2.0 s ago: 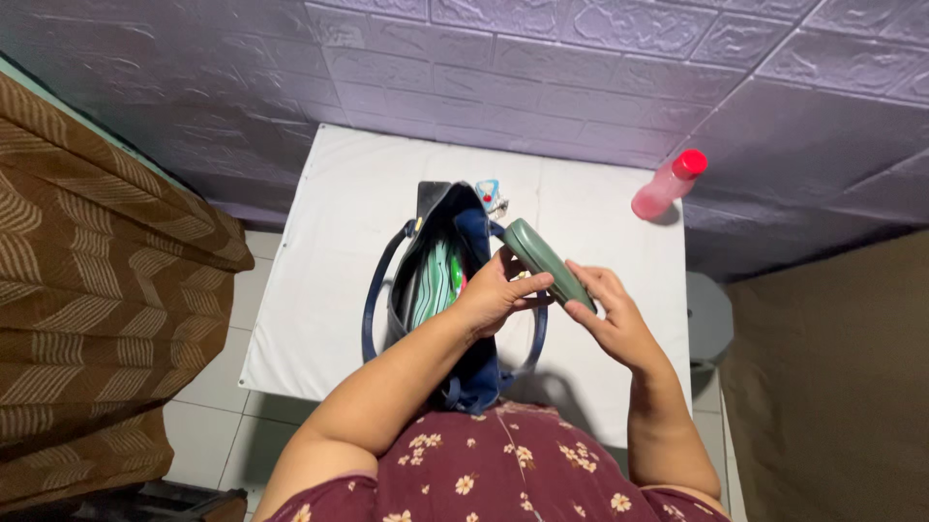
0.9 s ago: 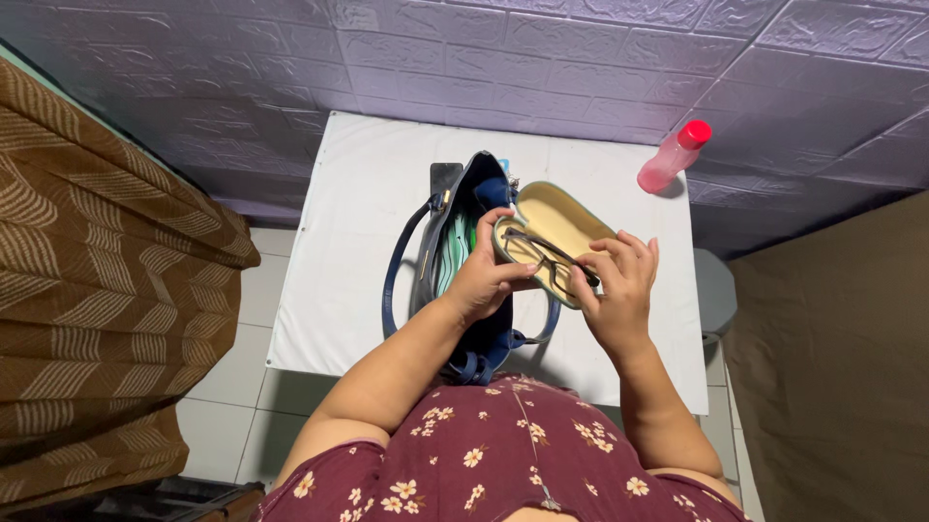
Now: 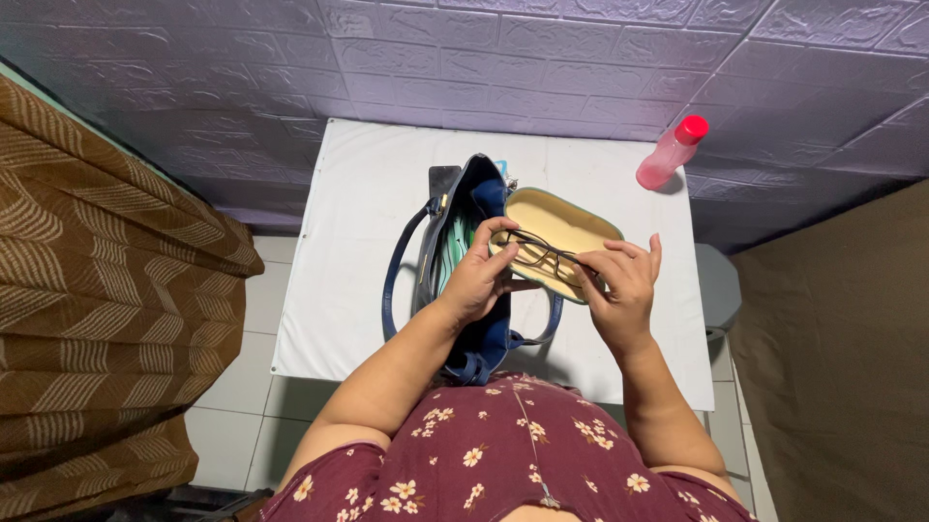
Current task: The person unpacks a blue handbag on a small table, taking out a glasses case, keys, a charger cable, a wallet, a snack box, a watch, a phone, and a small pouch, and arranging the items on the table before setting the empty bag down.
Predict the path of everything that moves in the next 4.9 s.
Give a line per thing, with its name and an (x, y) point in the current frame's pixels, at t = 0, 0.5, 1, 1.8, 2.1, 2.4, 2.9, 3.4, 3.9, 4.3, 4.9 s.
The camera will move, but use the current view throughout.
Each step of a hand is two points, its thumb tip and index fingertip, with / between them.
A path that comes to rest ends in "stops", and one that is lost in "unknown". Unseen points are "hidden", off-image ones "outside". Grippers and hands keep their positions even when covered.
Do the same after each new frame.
green glasses case: (560, 245) (572, 267) (568, 251) (564, 255) (565, 252) (562, 246) (555, 241) (554, 245) (559, 254) (547, 250) (530, 264)
black-framed eyeglasses: (547, 255) (576, 264) (553, 261) (645, 233) (574, 255) (555, 251) (544, 259) (545, 262) (548, 273) (537, 271) hidden
left hand: (516, 246)/(517, 224) (538, 265)/(544, 250) (504, 228)/(525, 221) (516, 238)/(530, 233) (513, 237)/(526, 230) (491, 229)/(516, 215) (482, 229)/(510, 213) (487, 231)/(514, 215) (500, 232)/(518, 228) (508, 241)/(489, 206) (504, 237)/(495, 212)
right hand: (575, 267)/(580, 261) (616, 248)/(621, 241) (611, 272)/(612, 258) (628, 252)/(612, 246) (655, 248)/(649, 242) (610, 269)/(608, 260) (588, 271)/(588, 256) (576, 280)/(560, 257) (555, 280)/(566, 252) (596, 284)/(605, 264) (579, 296)/(565, 258)

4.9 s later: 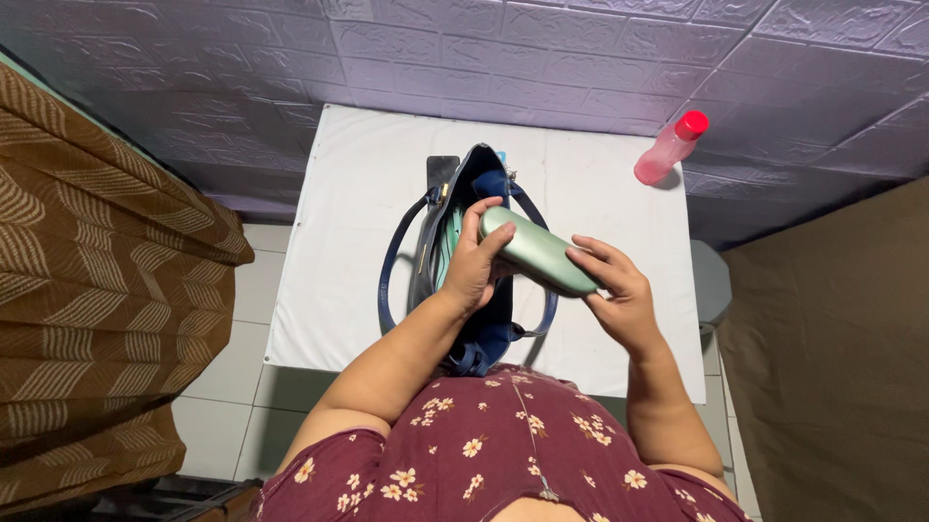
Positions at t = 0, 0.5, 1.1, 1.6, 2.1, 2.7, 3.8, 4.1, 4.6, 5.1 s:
green glasses case: (540, 251) (535, 242) (489, 241) (468, 218) (459, 225) stops
gold wristwatch: hidden hidden hidden (530, 230) (530, 230) (543, 215) (514, 250) hidden hidden hidden
left hand: (508, 227)/(499, 201) (522, 237)/(501, 199) (461, 213)/(449, 199) (452, 223)/(455, 203) (517, 233)/(527, 218) (527, 260)/(535, 247) (494, 246)/(499, 226) (471, 258)/(476, 240) (468, 260)/(473, 238) (446, 260)/(447, 247)
right hand: (582, 288)/(570, 249) (559, 267)/(555, 228) (501, 245)/(510, 209) (471, 260)/(478, 226) (568, 195)/(561, 192) (528, 218)/(542, 213) (536, 253)/(536, 244) (508, 273)/(499, 272) (490, 250)/(487, 246) (496, 247)/(495, 242)

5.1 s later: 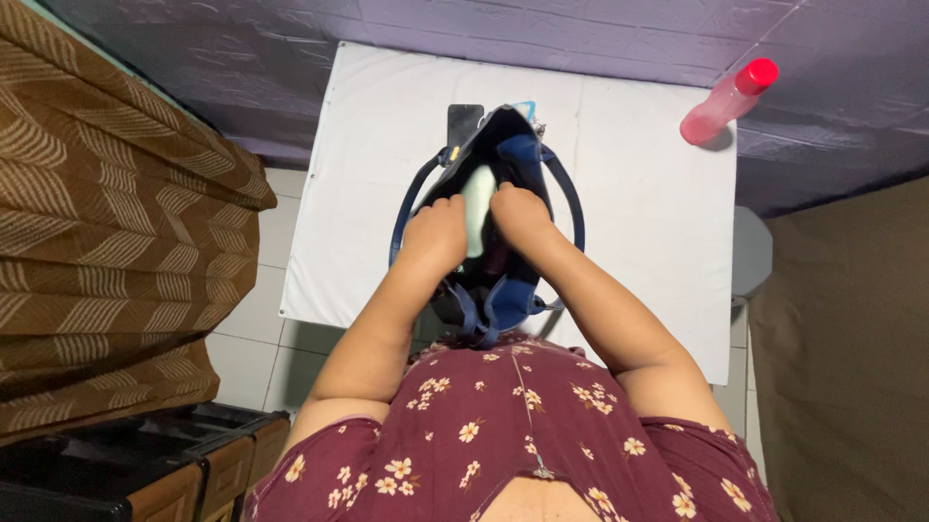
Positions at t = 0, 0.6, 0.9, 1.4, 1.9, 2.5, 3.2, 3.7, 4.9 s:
keys with blue cartoon keychain: (528, 115) (528, 115) (528, 115) (536, 121) (581, 129) (543, 196) (557, 164) (532, 182) hidden
navy blue handbag: (489, 226) (468, 227) (474, 219) (472, 219) (479, 226) (479, 226) (479, 226) (479, 226) (491, 228)
left hand: (454, 225)/(456, 211) (526, 224)/(539, 198) (540, 237)/(538, 221) (535, 231)/(536, 206) (555, 206)/(553, 157) (544, 219)/(541, 140) (537, 224)/(544, 197) (512, 199)/(522, 185) (493, 214)/(490, 184)
right hand: (510, 212)/(509, 207) (557, 170)/(554, 157) (562, 136)/(557, 126) (538, 149)/(541, 137) (607, 107)/(604, 106) (580, 200)/(566, 178) (573, 179)/(552, 161) (561, 188)/(537, 174) (503, 241)/(501, 230)

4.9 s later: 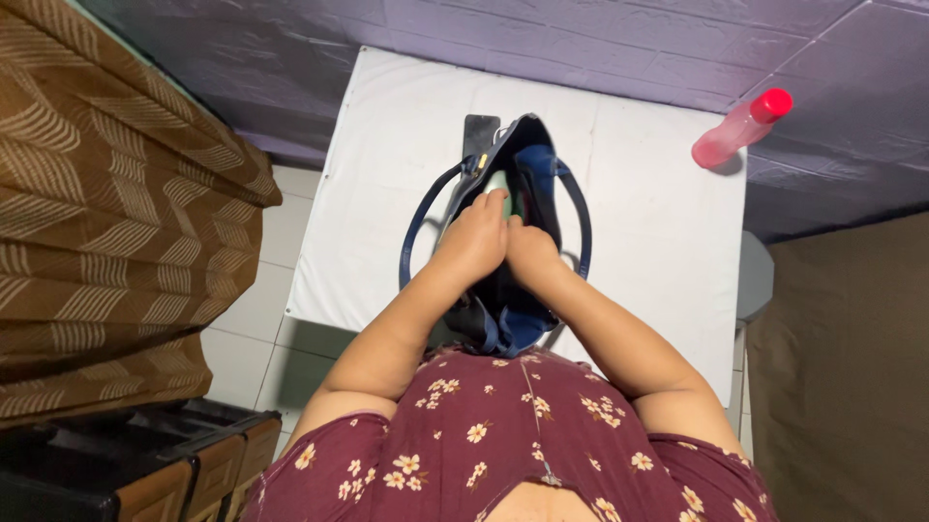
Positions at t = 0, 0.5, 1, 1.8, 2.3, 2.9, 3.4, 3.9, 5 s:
white charger with cable: (501, 133) (515, 137) (528, 140) (605, 147) (563, 218) (542, 195) (513, 212) (491, 203) (476, 217)
left hand: (505, 222)/(504, 193) (518, 217)/(520, 197) (527, 253)/(539, 239) (540, 211)/(552, 174) (538, 186)/(507, 142) (530, 215)/(517, 176) (498, 218)/(485, 190) (483, 213)/(482, 172) (487, 239)/(493, 243)
right hand: (511, 249)/(510, 238) (590, 176)/(584, 169) (524, 147)/(547, 139) (592, 142)/(624, 134) (567, 232)/(570, 187) (536, 204)/(557, 185) (521, 224)/(545, 201) (493, 213)/(506, 167) (502, 160)/(521, 148)

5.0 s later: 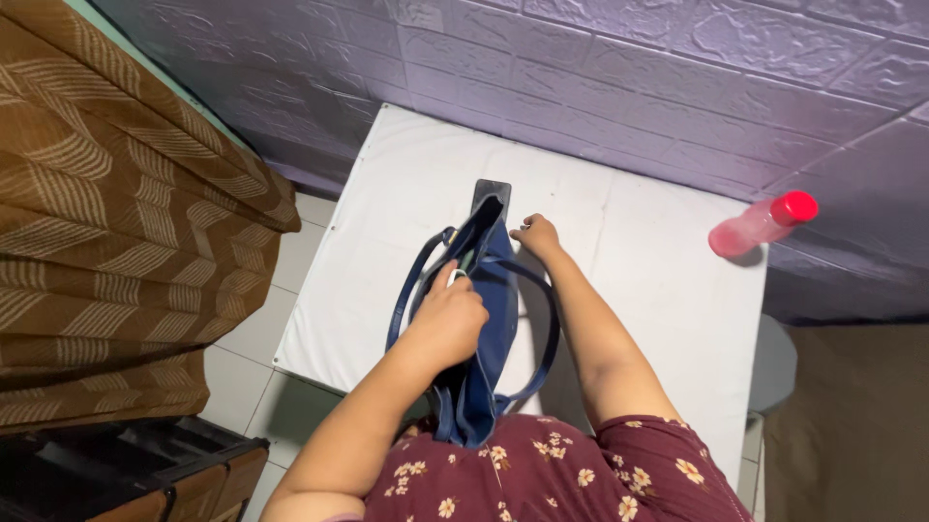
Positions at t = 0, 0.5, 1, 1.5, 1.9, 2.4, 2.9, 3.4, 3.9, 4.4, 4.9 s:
black smartphone: (491, 197) (486, 192) (527, 195) (615, 257) (517, 296) (502, 280) hidden hidden hidden hidden hidden
pink bottle with red cap: (759, 226) (759, 226) (759, 226) (759, 226) (759, 226) (759, 226) (759, 226) (759, 226) (747, 242) (726, 267) (687, 322)
navy blue handbag: (469, 319) (466, 311) (468, 315) (463, 350) (463, 350) (494, 330) (497, 332) (536, 337) stops
left hand: (471, 324)/(476, 327) (444, 197)/(453, 168) (465, 229)/(482, 201) (556, 277)/(561, 248) (488, 284)/(501, 268) (465, 312)/(462, 281) (477, 317)/(462, 280) (623, 363)/(638, 323) (733, 318)/(739, 299) (720, 312)/(715, 241) (615, 386)/(586, 285)
right hand: (504, 228)/(524, 217) (458, 226)/(507, 190) (501, 215)/(554, 182) (586, 281)/(668, 218) (534, 300)/(551, 244) (499, 287)/(522, 250) (544, 303)/(549, 278) (659, 301)/(662, 285) (784, 237)/(818, 205) (777, 259)/(810, 235) (768, 353)/(821, 316)

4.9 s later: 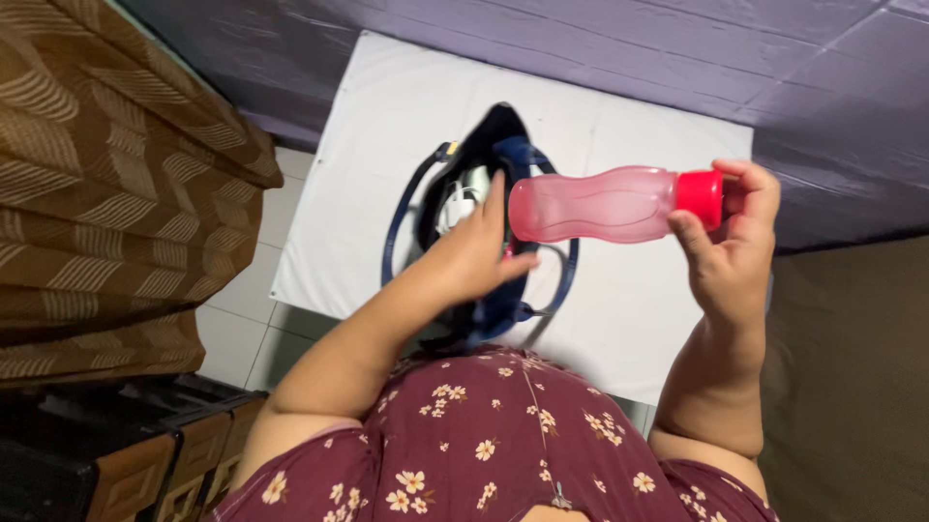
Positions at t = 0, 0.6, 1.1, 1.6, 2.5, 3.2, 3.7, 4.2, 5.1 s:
pink bottle with red cap: (614, 206) (433, 287) hidden hidden (389, 331) stops
navy blue handbag: (479, 225) (463, 229) (459, 237) (458, 239) (469, 236) (486, 234) (483, 244) (472, 242) (475, 242)
left hand: (543, 266)/(514, 175) (445, 350)/(441, 353) (451, 339)/(449, 344) (442, 339)/(451, 336) (433, 221)/(399, 218) (483, 207)/(463, 208) (427, 346)/(446, 335) (456, 323)/(467, 296) (446, 363)/(453, 358)
right hand: (671, 209)/(718, 169) (447, 303)/(445, 252) (446, 323)/(437, 311) (460, 322)/(443, 306) (513, 227)/(558, 234) (515, 213)/(540, 200) (461, 346)/(439, 329) (488, 334)/(474, 306) (482, 315)/(483, 316)

